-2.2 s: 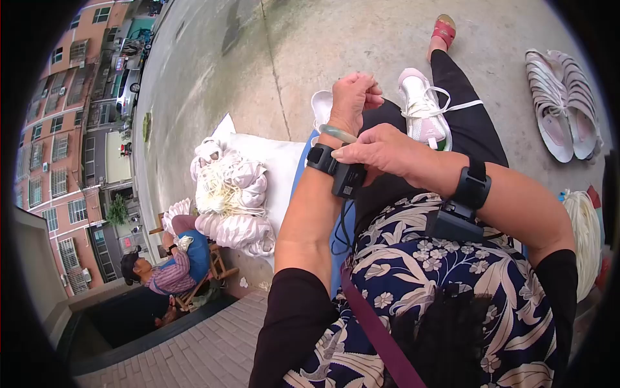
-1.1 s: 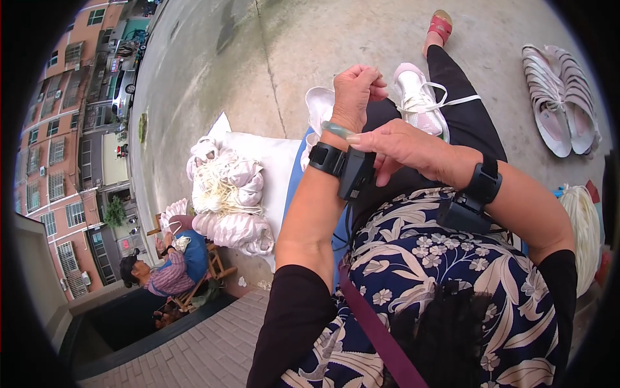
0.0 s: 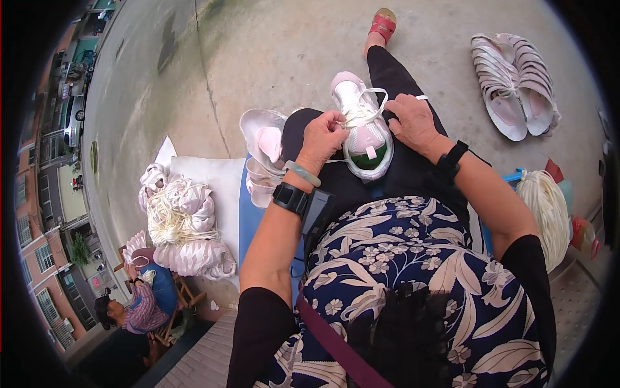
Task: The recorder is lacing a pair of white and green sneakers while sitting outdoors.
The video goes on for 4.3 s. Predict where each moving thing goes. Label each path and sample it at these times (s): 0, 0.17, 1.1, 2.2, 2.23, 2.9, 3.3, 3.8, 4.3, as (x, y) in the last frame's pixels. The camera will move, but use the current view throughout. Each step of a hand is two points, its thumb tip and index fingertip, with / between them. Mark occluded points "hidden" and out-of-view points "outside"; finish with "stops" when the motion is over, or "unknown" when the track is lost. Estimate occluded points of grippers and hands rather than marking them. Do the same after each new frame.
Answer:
left hand: (348, 129)/(345, 122) (346, 126)/(347, 122) (349, 139)/(347, 128) (325, 144)/(322, 143) (324, 145)/(321, 144) (320, 145)/(319, 144) (321, 141)/(319, 141) (316, 142)/(314, 142) (236, 180)/(236, 183)
right hand: (395, 119)/(390, 110) (395, 115)/(390, 104) (388, 120)/(386, 123) (562, 84)/(552, 71) (563, 87)/(554, 74) (542, 95)/(529, 83) (533, 94)/(517, 87) (503, 99)/(492, 97) (498, 107)/(493, 109)

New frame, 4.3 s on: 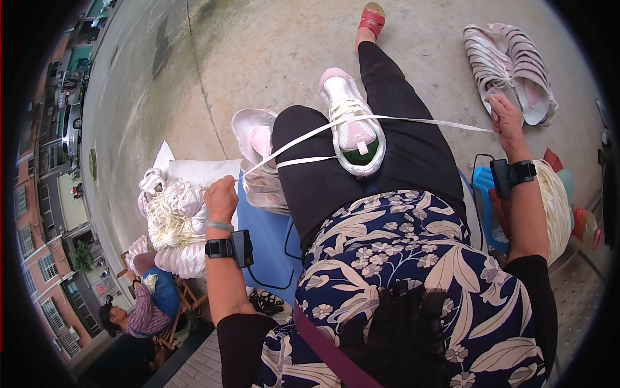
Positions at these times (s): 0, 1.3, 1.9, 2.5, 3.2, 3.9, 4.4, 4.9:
left hand: (231, 181)/(231, 184) (220, 209)/(221, 211) (240, 196)/(236, 200) (335, 109)/(332, 108) (342, 116)/(337, 117) (338, 112)/(332, 116) (340, 113)/(335, 109) (342, 118)/(335, 115)
right hand: (492, 96)/(487, 99) (401, 111)/(402, 109) (488, 96)/(490, 95) (355, 106)/(357, 104) (353, 110)/(356, 110) (362, 105)/(367, 109) (362, 110)/(361, 107) (359, 112)/(360, 109)

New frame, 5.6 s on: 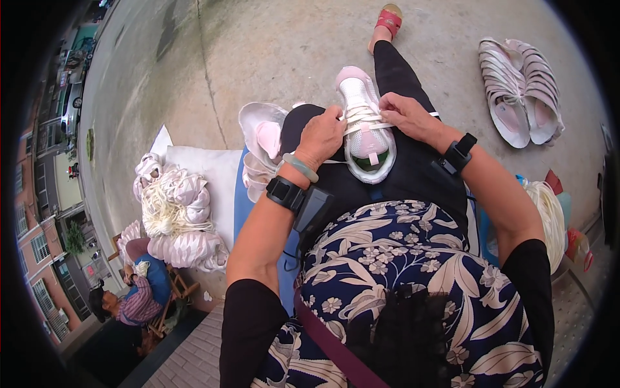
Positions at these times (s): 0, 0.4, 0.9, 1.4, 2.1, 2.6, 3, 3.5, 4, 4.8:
left hand: (346, 123)/(341, 122) (311, 145)/(307, 148) (273, 174)/(274, 168) (226, 203)/(227, 210) (278, 70)/(281, 97) (315, 143)/(320, 168) (312, 143)/(322, 164) (324, 143)/(329, 148) (334, 138)/(336, 141) (338, 132)/(339, 138)
right hand: (384, 115)/(386, 117) (415, 121)/(419, 125) (465, 137)/(466, 133) (515, 126)/(515, 133) (390, 125)/(391, 128) (394, 114)/(396, 114) (390, 112)/(392, 112) (389, 114)/(390, 112) stops

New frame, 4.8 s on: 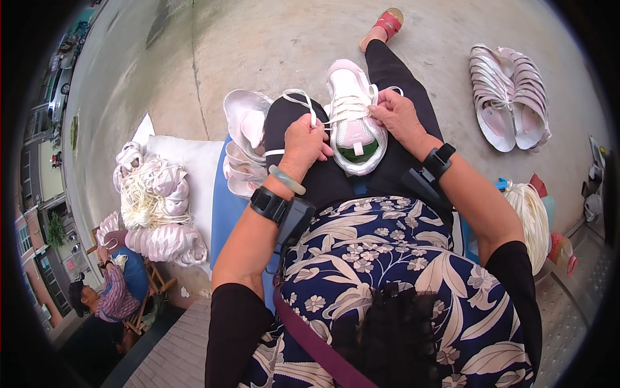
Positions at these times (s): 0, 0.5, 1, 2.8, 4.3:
left hand: (323, 124)/(325, 130) (331, 123)/(331, 129) (329, 121)/(329, 125) (334, 127)/(330, 124) (324, 116)/(320, 115)
right hand: (372, 107)/(375, 106) (379, 126)/(381, 112) (380, 127)/(378, 113) (352, 120)/(345, 110) (387, 134)/(388, 124)

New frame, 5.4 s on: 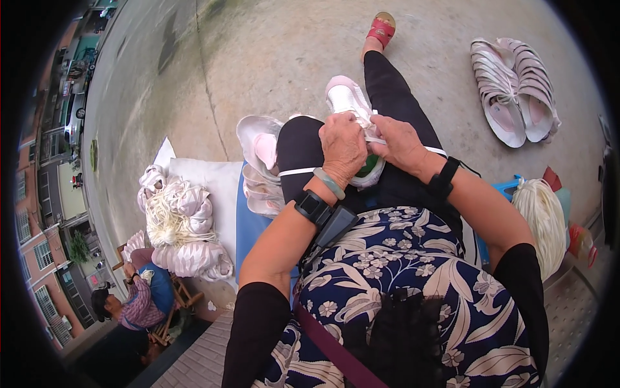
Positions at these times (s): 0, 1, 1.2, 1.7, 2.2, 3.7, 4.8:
white shoelace: (364, 121) (364, 119) (363, 119) (354, 127) stops
left hand: (361, 133)/(360, 129) (368, 137)/(367, 134) (365, 135)/(364, 132) (287, 156)/(287, 156) (285, 171)/(282, 164) (305, 161)/(303, 160) (252, 185)/(251, 182)
right hand: (372, 146)/(375, 127) (378, 139)/(375, 131) (376, 139)/(375, 130) (379, 143)/(377, 132) (382, 118)/(381, 121) (366, 136)/(371, 121) (453, 138)/(453, 132)

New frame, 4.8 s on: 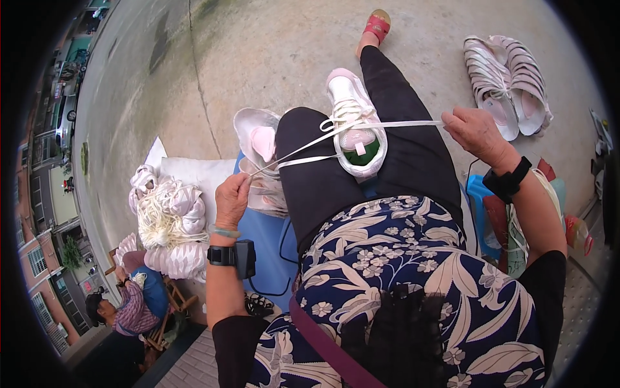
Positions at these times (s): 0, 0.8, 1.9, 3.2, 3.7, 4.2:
left hand: (249, 179)/(248, 176) (329, 161)/(330, 175) (351, 134)/(355, 138) (330, 142)/(331, 147) (333, 137)/(333, 143) (331, 130)/(335, 134)
right hand: (452, 128)/(452, 121) (394, 124)/(394, 134) (372, 112)/(373, 111) (373, 123)/(380, 123) (354, 144)/(350, 140) (367, 149)/(347, 144)

